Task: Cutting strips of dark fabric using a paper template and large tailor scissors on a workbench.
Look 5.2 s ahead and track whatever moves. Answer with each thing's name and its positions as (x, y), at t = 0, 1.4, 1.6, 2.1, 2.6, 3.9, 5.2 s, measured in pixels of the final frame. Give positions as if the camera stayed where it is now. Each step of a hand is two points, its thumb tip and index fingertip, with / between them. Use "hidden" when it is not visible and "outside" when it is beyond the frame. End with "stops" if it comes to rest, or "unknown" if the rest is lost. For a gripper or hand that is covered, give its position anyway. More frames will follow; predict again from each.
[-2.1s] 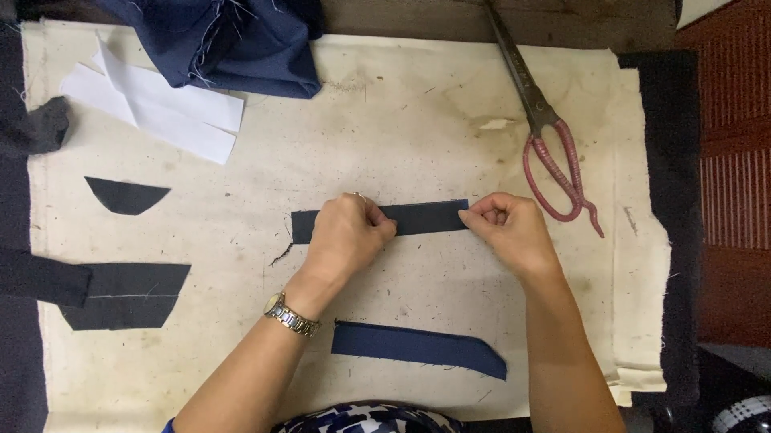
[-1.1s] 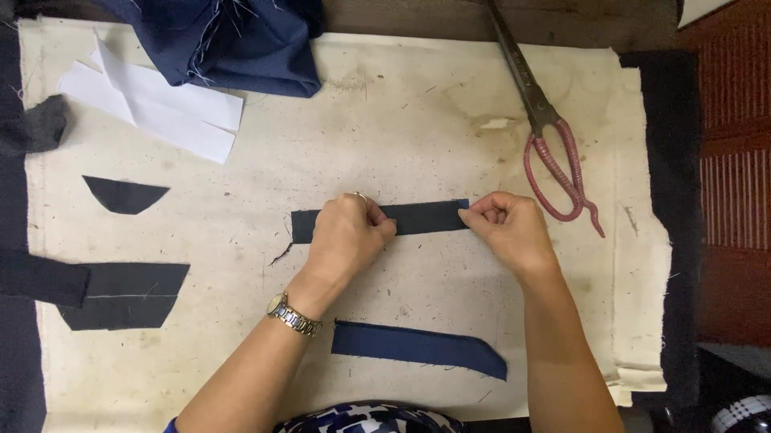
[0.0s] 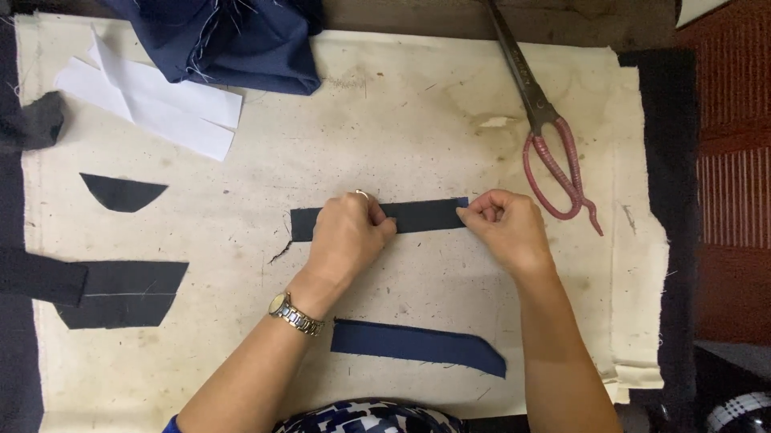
left hand: (384, 225)/(379, 230) (435, 281)/(437, 235) (432, 287)/(433, 238) (430, 287)/(426, 238) (415, 274)/(414, 231) (412, 263)/(413, 225) (413, 262)/(414, 225)
right hand: (466, 216)/(468, 218) (466, 216)/(468, 218) (465, 216)/(468, 218) (458, 209)/(467, 220) (466, 215)/(468, 217) (471, 214)/(473, 209) (479, 227)/(477, 221)

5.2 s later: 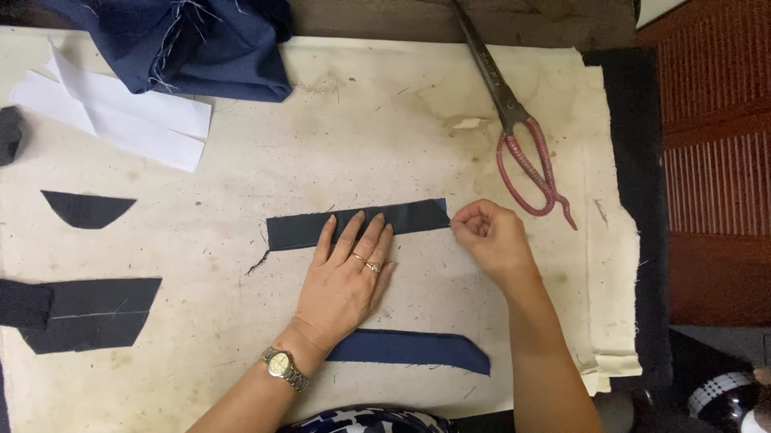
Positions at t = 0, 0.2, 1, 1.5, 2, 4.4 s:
large tailor scissors with red handles: (514, 118) (514, 118) (515, 119) (553, 277) (497, 360) (498, 357)
right hand: (457, 227)/(455, 221) (458, 229)/(456, 225) (524, 178)/(548, 117) (525, 292)/(524, 287) (522, 388)/(473, 389) (503, 374)/(483, 394)

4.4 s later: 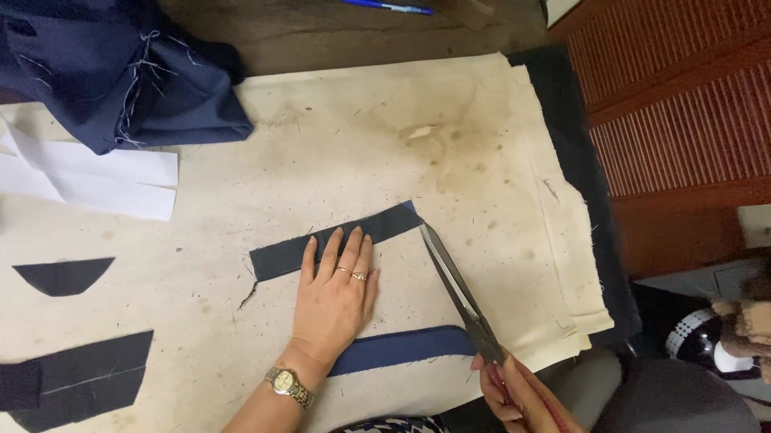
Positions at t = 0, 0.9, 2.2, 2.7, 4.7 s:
large tailor scissors with red handles: (484, 339) hidden (485, 323) (495, 178) hidden

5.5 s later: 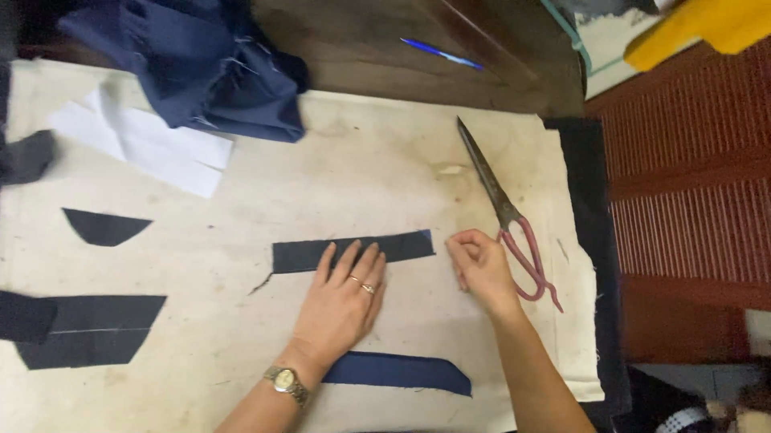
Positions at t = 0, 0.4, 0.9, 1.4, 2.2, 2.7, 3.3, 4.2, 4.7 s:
large tailor scissors with red handles: (508, 215) (508, 215) (508, 215) (508, 215) (508, 215) (508, 215) (508, 215) (550, 223) (550, 227)
left hand: (384, 285)/(384, 256) (383, 285)/(385, 256) (384, 284)/(386, 255) (385, 286)/(387, 256) (354, 275)/(361, 257) (373, 283)/(385, 259) stops
right hand: (449, 242)/(449, 249) (434, 234)/(435, 234) (441, 237)/(441, 233) (419, 266)/(401, 257) (418, 267)/(401, 254) (428, 265)/(410, 253) (461, 258)/(444, 252) (542, 228)/(557, 214) (454, 253)/(434, 244)

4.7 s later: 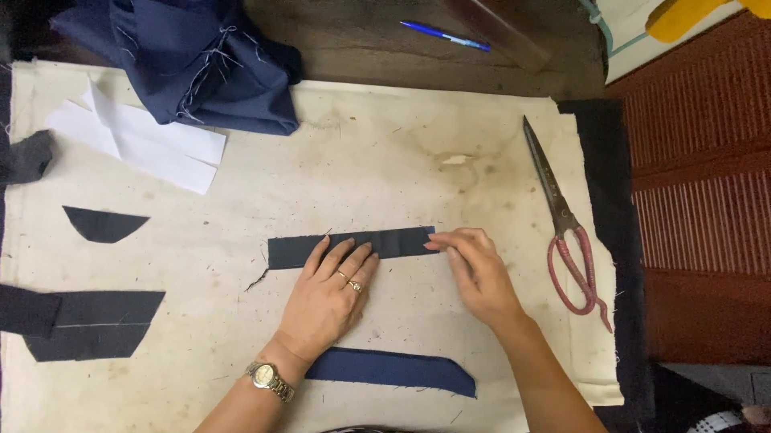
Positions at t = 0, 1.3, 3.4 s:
right hand: (451, 251)/(431, 242) (454, 249)/(436, 248) outside

